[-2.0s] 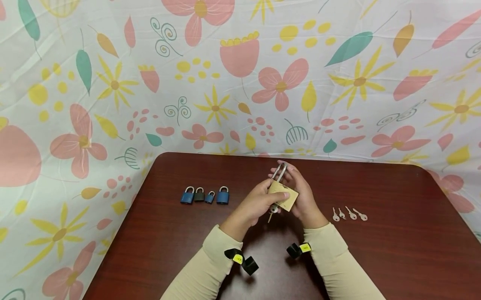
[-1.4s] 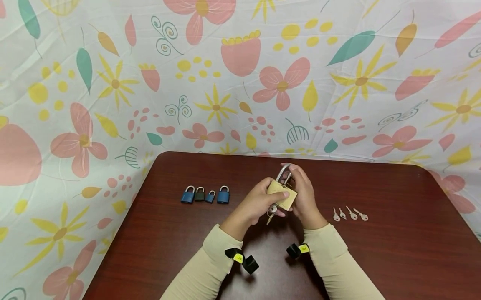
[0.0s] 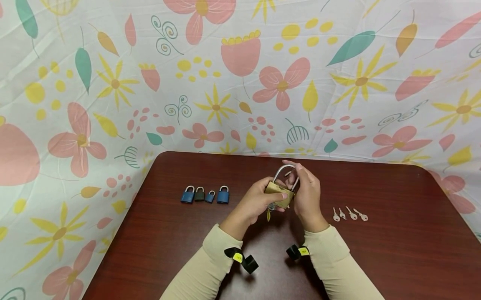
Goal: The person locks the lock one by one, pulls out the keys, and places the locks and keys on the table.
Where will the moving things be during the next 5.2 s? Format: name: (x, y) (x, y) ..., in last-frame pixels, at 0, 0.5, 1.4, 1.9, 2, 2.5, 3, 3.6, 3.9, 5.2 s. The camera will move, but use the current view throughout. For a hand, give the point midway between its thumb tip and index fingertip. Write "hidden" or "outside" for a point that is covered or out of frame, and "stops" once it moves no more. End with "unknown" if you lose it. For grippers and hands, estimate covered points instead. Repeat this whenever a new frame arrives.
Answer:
large brass padlock: (280, 191) (283, 195) (287, 196) (286, 197) (286, 197) (286, 198) (286, 199) (283, 201) stops
key with yellow tag: (270, 211) (272, 215) (274, 219) (273, 218) (274, 220) (275, 223) (274, 223) (270, 223) (265, 229) (266, 227)
right hand: (298, 164) (299, 170) (304, 166) (302, 170) (302, 171) (301, 172) (299, 175) (299, 176) (297, 178) (302, 182)

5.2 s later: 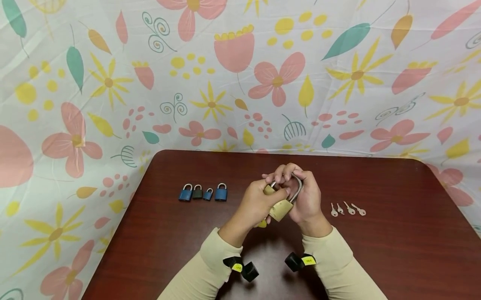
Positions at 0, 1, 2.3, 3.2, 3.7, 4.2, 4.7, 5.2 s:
large brass padlock: (280, 201) (275, 201) (280, 197) (266, 177) (258, 170) (253, 166) stops
key with yellow tag: (263, 223) (258, 221) (268, 218) (268, 199) (264, 190) stops
left hand: (294, 194) (295, 190) (297, 190) (278, 170) (269, 164) (261, 159) stops
right hand: (298, 177) (292, 181) (294, 162) (279, 161) (280, 171) (269, 180) stops

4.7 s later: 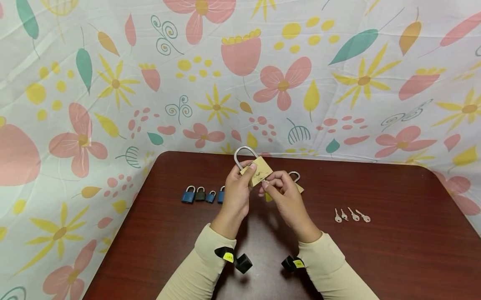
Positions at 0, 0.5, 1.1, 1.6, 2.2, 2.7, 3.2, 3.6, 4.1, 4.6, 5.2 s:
large brass padlock: (256, 168) (255, 169) (250, 167) (244, 165) (237, 166) (219, 169) (205, 169) (199, 169) stops
key with yellow tag: (267, 190) (267, 190) (265, 189) (268, 188) (271, 188) (281, 197) (290, 206) (294, 212) (298, 216) (302, 217) (312, 209)
left hand: (263, 162) (262, 163) (257, 161) (253, 159) (244, 162) (225, 165) (208, 165) (201, 165) (198, 165) stops
right hand: (272, 181) (273, 181) (269, 180) (272, 179) (274, 180) (284, 188) (293, 198) (296, 205) (300, 208) (305, 208) (318, 200)

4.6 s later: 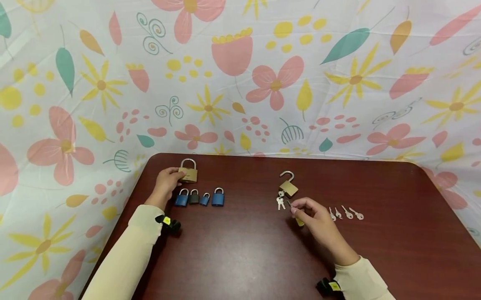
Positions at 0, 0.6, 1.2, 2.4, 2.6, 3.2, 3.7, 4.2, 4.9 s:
key with yellow tag: (298, 217) (307, 208) (323, 194) (326, 191) (324, 192) (324, 193) (325, 194) (324, 195) hidden
left hand: (190, 169) (191, 171) (191, 170) (194, 164) (211, 164) (257, 177) (283, 179) (294, 184) (297, 189)
right hand: (300, 208) (312, 200) (330, 183) (332, 181) (331, 182) (331, 185) (330, 186) (324, 178) (307, 183)

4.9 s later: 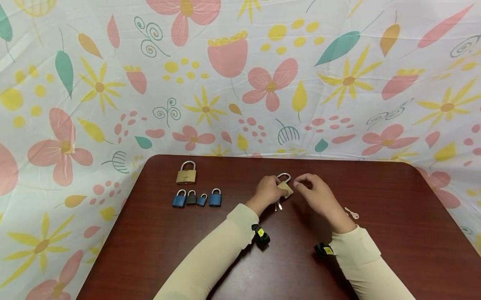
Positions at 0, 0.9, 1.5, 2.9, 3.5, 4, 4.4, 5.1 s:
medium brass padlock: (285, 187) (279, 186) (271, 184) (272, 179) (270, 178) (268, 176) (259, 166) (252, 163)
bunch of silver keys: (278, 205) (270, 200) (262, 199) hidden hidden (263, 191) (258, 183) (254, 182)
left hand: (293, 189) (288, 188) (282, 187) (288, 180) (287, 181) (280, 175) (270, 165) (262, 163)
right hand: (303, 183) (294, 171) (282, 163) (289, 160) (286, 163) (282, 157) (279, 167) (266, 174)

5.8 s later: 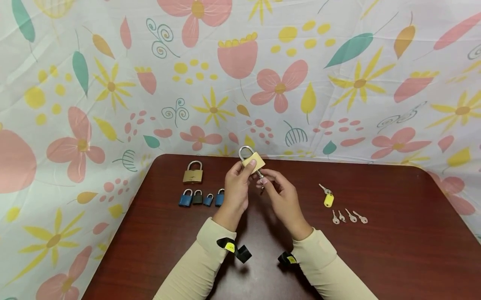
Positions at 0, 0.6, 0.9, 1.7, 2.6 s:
medium brass padlock: (253, 162) (234, 161) (224, 166) (220, 175) (220, 176)
bunch of silver keys: (262, 182) (275, 180) (290, 182) (324, 178) (346, 189)
left hand: (263, 160) (243, 160) (232, 164) (226, 171) (225, 176)
right hand: (269, 175) (285, 174) (300, 177) (333, 172) (355, 182)

